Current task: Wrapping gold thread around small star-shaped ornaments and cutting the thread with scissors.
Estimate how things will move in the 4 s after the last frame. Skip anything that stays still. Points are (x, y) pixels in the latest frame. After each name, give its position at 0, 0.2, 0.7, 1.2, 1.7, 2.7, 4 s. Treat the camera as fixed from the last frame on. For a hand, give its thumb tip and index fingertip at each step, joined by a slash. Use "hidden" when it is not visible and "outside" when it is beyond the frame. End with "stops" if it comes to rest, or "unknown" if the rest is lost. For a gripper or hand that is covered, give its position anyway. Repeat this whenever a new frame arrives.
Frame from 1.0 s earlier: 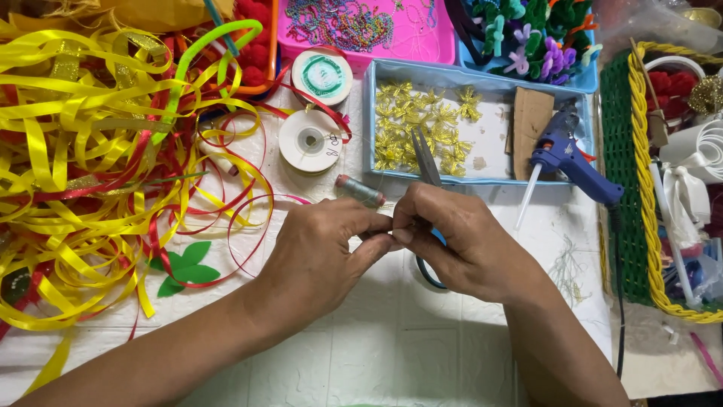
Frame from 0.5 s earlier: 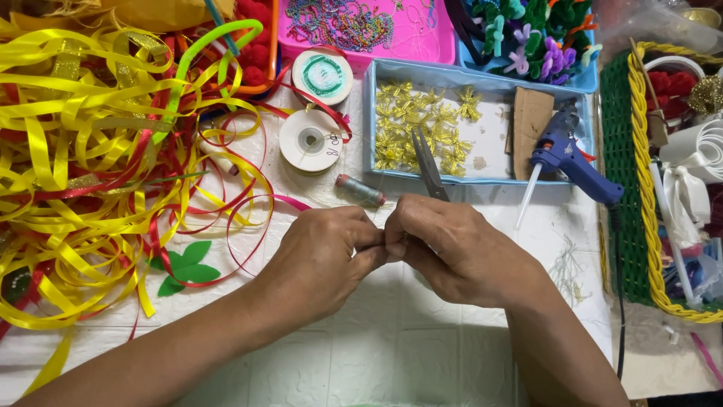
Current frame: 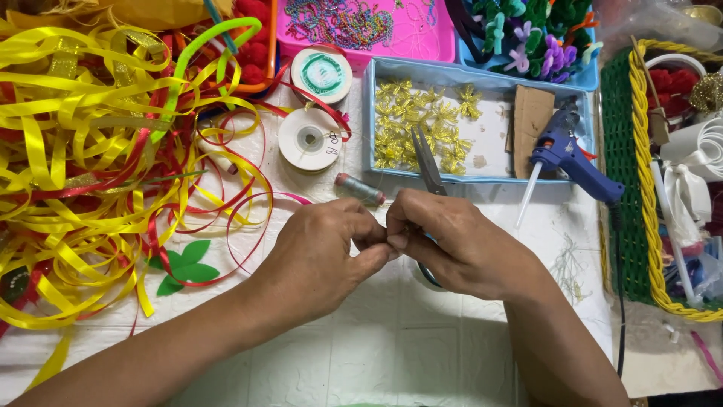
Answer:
small gold star-shaped ornament: hidden hidden (398, 221) (395, 215) (392, 209) (358, 203) hidden
left hand: (391, 248)/(379, 257) (389, 246)/(381, 245) (390, 230)/(392, 229) (394, 228)/(388, 240) (390, 224)/(392, 222) (379, 216)/(377, 201) (382, 253)/(383, 262)
right hand: (395, 232)/(404, 240) (391, 236)/(403, 240) (417, 211)/(396, 196) (386, 219)/(396, 224) (388, 211)/(385, 209) (370, 225)/(359, 243) (377, 244)/(382, 248)

